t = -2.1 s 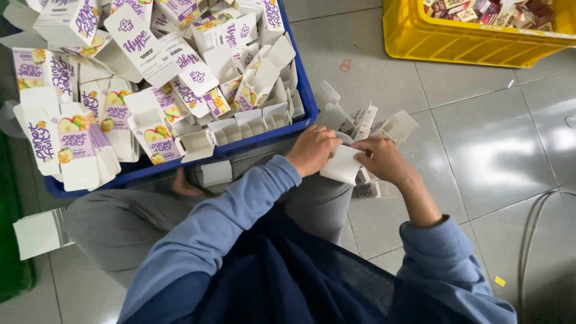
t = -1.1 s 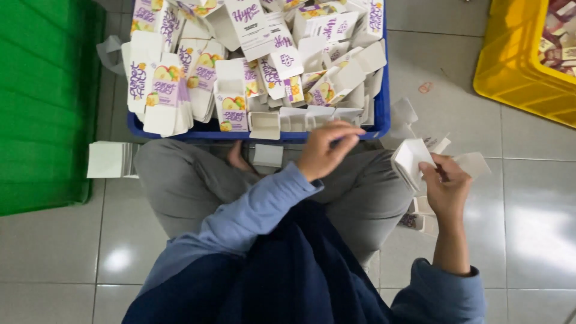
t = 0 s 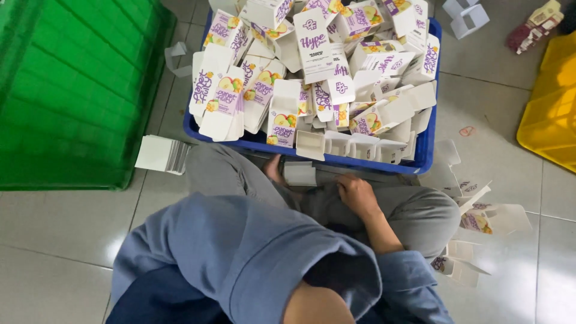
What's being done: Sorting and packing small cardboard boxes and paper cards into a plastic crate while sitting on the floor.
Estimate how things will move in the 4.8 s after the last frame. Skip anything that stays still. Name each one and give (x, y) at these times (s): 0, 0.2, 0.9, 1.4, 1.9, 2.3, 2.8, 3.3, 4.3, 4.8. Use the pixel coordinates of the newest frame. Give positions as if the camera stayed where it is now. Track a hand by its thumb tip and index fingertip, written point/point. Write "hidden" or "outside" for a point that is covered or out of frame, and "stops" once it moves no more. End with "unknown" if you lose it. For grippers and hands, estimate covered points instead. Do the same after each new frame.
fruit-print carton: (311, 145) (311, 145) (313, 140) (294, 155) (326, 136) (329, 145) (328, 139) (329, 148) (345, 147) (332, 147)
white card insert: hidden hidden hidden hidden hidden hidden (302, 197) (306, 199) (393, 174) (356, 157)
left hand: (399, 309)/(417, 306) (364, 277)/(366, 276) (294, 161)/(288, 155) (311, 175)/(293, 142) (315, 140)/(323, 128) (319, 149)/(328, 138) (320, 133)/(324, 127) (322, 162)/(328, 135) (340, 166)/(336, 128) (338, 161)/(332, 131)
right hand: (342, 187)/(337, 182) (341, 190)/(336, 185) (324, 151)/(321, 148) (340, 175)/(339, 163) (315, 195)/(316, 201) (310, 192)/(313, 194) (311, 204)/(312, 204) (309, 211)/(309, 194) (398, 195)/(407, 163) (344, 166)/(355, 141)

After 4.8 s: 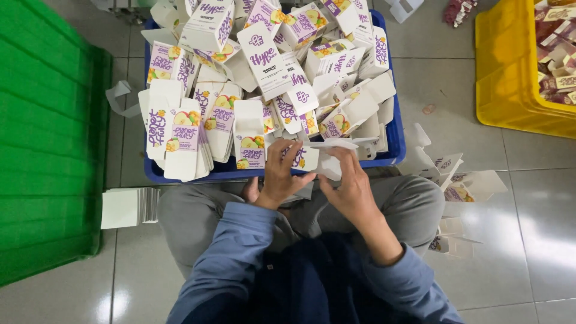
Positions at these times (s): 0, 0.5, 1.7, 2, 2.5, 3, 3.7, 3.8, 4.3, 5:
fruit-print carton: (306, 158) (317, 164) (317, 160) (378, 126) (448, 128) (446, 132) (450, 138) stops
white card insert: (331, 165) hidden (316, 161) hidden hidden hidden hidden hidden hidden hidden
fruit-print carton: (249, 139) (249, 139) (249, 139) (249, 139) (249, 139) (249, 139) (254, 134) (252, 135) (263, 146) (278, 145)
white card insert: hidden hidden hidden hidden hidden hidden hidden hidden (293, 200) (359, 191)
left hand: (314, 168)/(302, 142) (304, 165)/(304, 152) (315, 173)/(297, 143) (320, 178)/(291, 140) (305, 157)/(300, 143) (300, 151)/(298, 141) (274, 142)/(250, 122) (273, 151)/(236, 127) (278, 152)/(244, 143) (302, 166)/(281, 152)
right hand: (321, 175)/(327, 149) (334, 163)/(332, 175) (321, 179)/(310, 164) (390, 145)/(383, 146) (448, 135)/(446, 129) (440, 136)/(449, 135) (307, 192)/(311, 192) (306, 192)/(314, 192) (304, 193)/(303, 189) (360, 211)/(357, 181)

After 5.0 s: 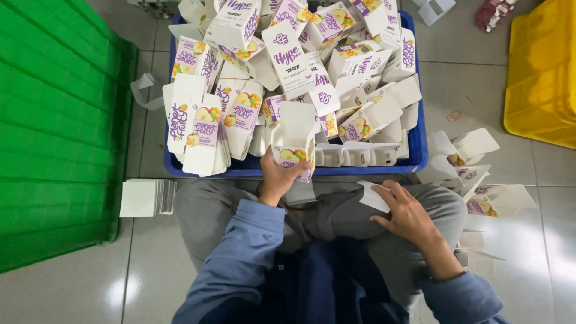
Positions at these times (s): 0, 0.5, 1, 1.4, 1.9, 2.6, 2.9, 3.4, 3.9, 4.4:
fruit-print carton: (293, 144) (320, 159) (319, 165) (315, 166) (311, 167) (551, 72) (455, 98) (442, 111) stops
white card insert: (374, 196) (364, 163) (328, 172) hidden hidden hidden hidden hidden hidden hidden
left hand: (316, 167)/(296, 152) (330, 172)/(307, 148) (318, 169)/(306, 161) (309, 182)/(302, 162) (313, 171)/(297, 162) (331, 179)/(305, 143) (332, 171)/(302, 134) (333, 171)/(302, 134) (331, 169)/(302, 135) (325, 166)/(302, 137)
right hand: (374, 216)/(372, 186) (368, 179)/(378, 164) (339, 168)/(329, 160) (317, 168)/(300, 171) (306, 172)/(310, 170) (548, 94)/(539, 83) (450, 106)/(453, 105) (429, 118)/(439, 124) (382, 100)/(379, 95) (361, 109)/(371, 122)

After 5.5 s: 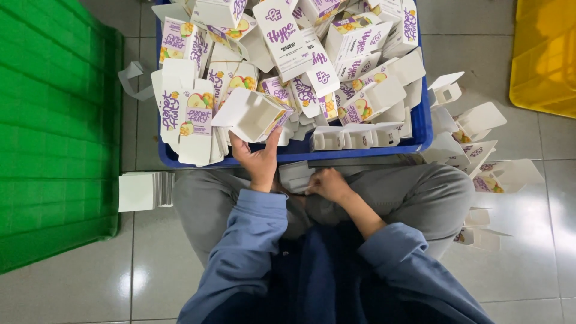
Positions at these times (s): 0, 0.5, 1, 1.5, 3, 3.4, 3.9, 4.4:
fruit-print carton: (254, 115) (320, 135) (335, 144) (343, 146) (339, 146) (327, 145) (416, 92) (516, 67)
white card insert: (299, 183) (443, 183) (448, 189) (360, 155) hidden (322, 146) hidden hidden
left hand: (281, 128)/(246, 119) (309, 146)/(299, 130) (323, 154)/(314, 137) (324, 159)/(320, 141) (320, 151)/(319, 142) (324, 147)/(308, 133) (338, 161)/(309, 123) (335, 153)/(306, 119)
right hand: (308, 191)/(312, 189) (437, 203)/(442, 200) (444, 202)/(460, 178) (360, 158)/(346, 156) (339, 149)/(341, 159) (339, 162)/(330, 140) (427, 114)/(418, 116) (512, 86)/(507, 82)

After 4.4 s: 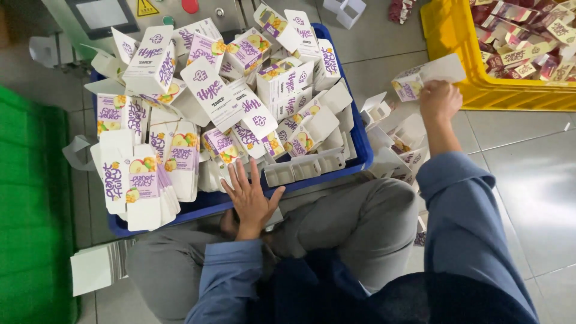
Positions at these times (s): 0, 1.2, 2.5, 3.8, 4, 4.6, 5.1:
fruit-print carton: (425, 78) (404, 108) stops
fruit-print Hype carton: (256, 116) (256, 116) (211, 166) (282, 190) (281, 193) (279, 190) (276, 188)
white card insert: hidden hidden (262, 216) (308, 185) (297, 194) hidden hidden
left hand: (287, 185)/(254, 160) (281, 185)/(250, 162) (229, 182)/(201, 175) (292, 205)/(276, 180) (294, 206)/(276, 182) (287, 206)/(269, 185) (284, 198)/(266, 185)
right hand: (431, 92)/(426, 89) (267, 137)/(282, 110) (278, 217)/(282, 221) (320, 192)/(306, 190) (300, 197)/(291, 187) (296, 188)/(283, 195) (280, 191)/(286, 195)

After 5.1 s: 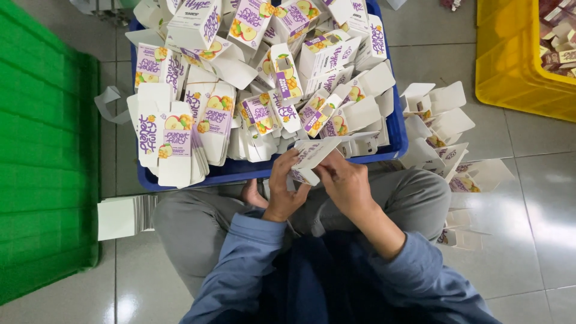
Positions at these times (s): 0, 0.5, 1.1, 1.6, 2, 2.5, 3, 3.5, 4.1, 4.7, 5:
fruit-print Hype carton: (311, 160) (313, 164) (554, 107) (480, 145) (470, 147) (482, 156) stops
fruit-print Hype carton: (285, 74) (285, 74) (285, 74) (285, 74) (285, 74) (285, 74) (285, 74) (288, 78) (299, 130) (300, 152) (308, 159)
white card insert: hidden hidden hidden hidden hidden hidden hidden (288, 199) (426, 210) (340, 170) (329, 167)
left hand: (313, 174)/(298, 157) (307, 172)/(297, 159) (315, 176)/(295, 148) (315, 176)/(290, 144) (312, 174)/(287, 145) (221, 158)/(215, 144) (246, 142)/(243, 135) (304, 82)/(275, 87) (306, 136)/(276, 118) (310, 157)/(294, 153) (306, 157)/(299, 159)
right hand: (314, 165)/(319, 169) (319, 171)/(327, 188) (530, 115)/(535, 109) (473, 152)/(479, 145) (468, 158)/(477, 145) (302, 203)/(299, 198) (286, 197)/(287, 201) (304, 208)/(306, 206) (426, 222)/(451, 198) (341, 185)/(340, 167) (329, 175)/(336, 154)

